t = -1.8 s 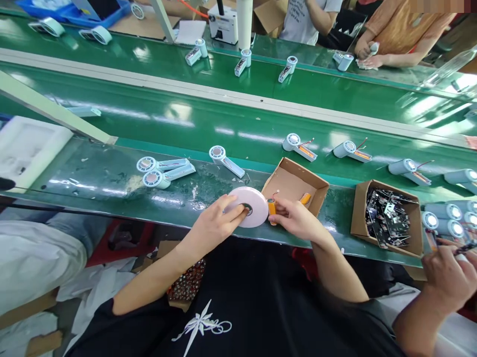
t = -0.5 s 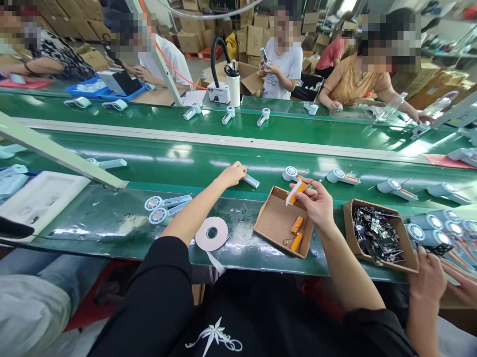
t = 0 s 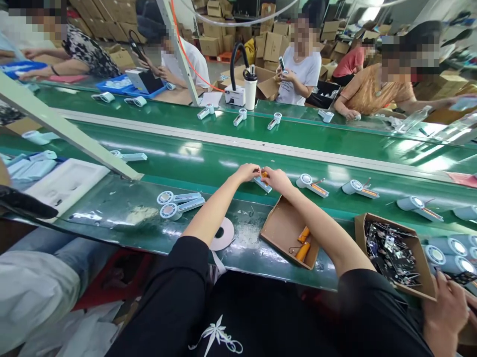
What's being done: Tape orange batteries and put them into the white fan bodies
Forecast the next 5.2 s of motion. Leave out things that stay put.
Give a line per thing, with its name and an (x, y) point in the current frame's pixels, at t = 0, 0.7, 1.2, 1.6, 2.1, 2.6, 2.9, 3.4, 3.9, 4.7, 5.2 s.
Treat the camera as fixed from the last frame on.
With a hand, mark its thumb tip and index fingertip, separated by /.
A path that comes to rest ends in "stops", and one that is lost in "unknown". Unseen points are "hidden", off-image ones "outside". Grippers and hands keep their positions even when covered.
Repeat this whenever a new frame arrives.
white tape roll: (222, 234) (222, 234) (222, 229) (219, 217) (244, 230) (256, 236) (256, 227) (227, 233) (222, 233) stops
orange battery: (265, 176) (271, 186) (313, 195) stops
orange battery: (304, 234) (304, 234) (304, 234) (304, 234) (291, 223) (277, 231) (281, 221) (350, 206) (337, 218) (258, 184) (265, 187)
white fan body: (261, 183) (266, 181) (306, 190) stops
white fan body: (180, 208) (180, 208) (180, 208) (180, 208) (180, 208) (180, 208) (180, 208) (180, 208) (218, 196) (253, 182) (260, 185)
left hand: (257, 174)/(259, 175) (254, 187)/(254, 178) (216, 247)/(221, 236) (216, 235)/(218, 223) (237, 245)/(248, 236) (241, 247)/(258, 243) (250, 242)/(263, 236) (230, 251)/(232, 236) (212, 202)/(222, 199) (255, 178)/(255, 179) (259, 178)/(259, 180)
right hand: (261, 181)/(261, 174) (274, 188)/(271, 180) (256, 269)/(252, 251) (260, 277)/(257, 269) (290, 231)/(285, 226) (274, 239)/(272, 227) (276, 225)/(277, 214) (348, 204)/(358, 198) (333, 219)/(349, 213) (257, 187)/(255, 182) (263, 190)/(260, 186)

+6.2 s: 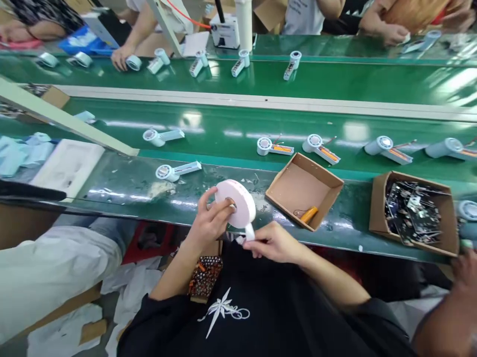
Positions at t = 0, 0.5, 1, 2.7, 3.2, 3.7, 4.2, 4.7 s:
white tape roll: (235, 203) (249, 199) (259, 203) (226, 206) stops
orange battery: (309, 214) (307, 217) (299, 198) (333, 183) (299, 158) (272, 138) (270, 149) (279, 151)
white fan body: (176, 172) (176, 172) (176, 172) (178, 170) (248, 150) (260, 148) (266, 145) (270, 145)
left hand: (225, 212)/(235, 207) (236, 208)/(251, 202) (244, 212)/(262, 209) (188, 181)/(190, 173) (232, 156)/(243, 153) (259, 146)/(260, 145) (265, 138)/(267, 138) (238, 137)/(228, 122)
right hand: (242, 253)/(244, 252) (310, 217)/(301, 210) (295, 206)/(294, 191) (329, 187)/(336, 173) unknown

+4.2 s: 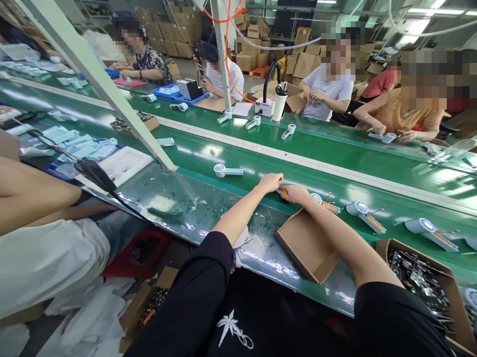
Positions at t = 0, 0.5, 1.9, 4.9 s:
white tape roll: (241, 236) (241, 236) (241, 236) (217, 201)
orange battery: (283, 191) (290, 195) (299, 196) (328, 212)
white fan body: (281, 187) (284, 189) (294, 189) (320, 207)
white fan body: (227, 171) (227, 171) (213, 162) (190, 199)
white fan body: (165, 142) (165, 142) (208, 155) (174, 196)
left hand: (280, 182)/(282, 182) (259, 176)/(254, 163) (207, 168)/(203, 166) (223, 217)/(222, 203)
right hand: (281, 194)/(279, 189) (285, 193)/(284, 193) (294, 198)/(294, 197) unknown

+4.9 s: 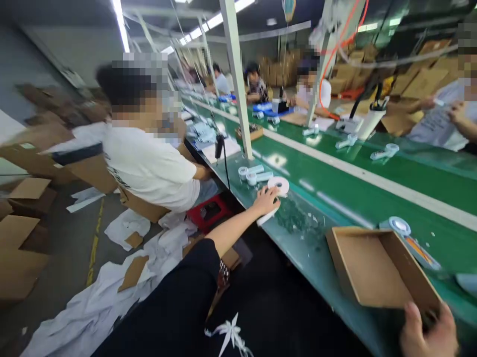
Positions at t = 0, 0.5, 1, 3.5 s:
small cardboard battery tray: hidden (385, 265) hidden (231, 230)
left hand: (278, 201)/(280, 190) (279, 199)/(281, 189) (279, 199)/(281, 188) (231, 273)/(231, 276)

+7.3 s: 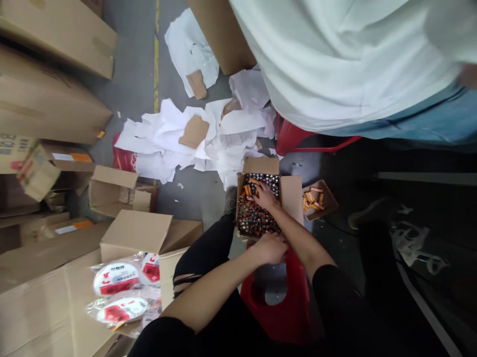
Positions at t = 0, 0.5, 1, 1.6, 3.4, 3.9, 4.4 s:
right hand: (254, 197)/(254, 186) (240, 205)/(241, 194) (244, 200)/(241, 194) (244, 201)/(244, 196) unknown

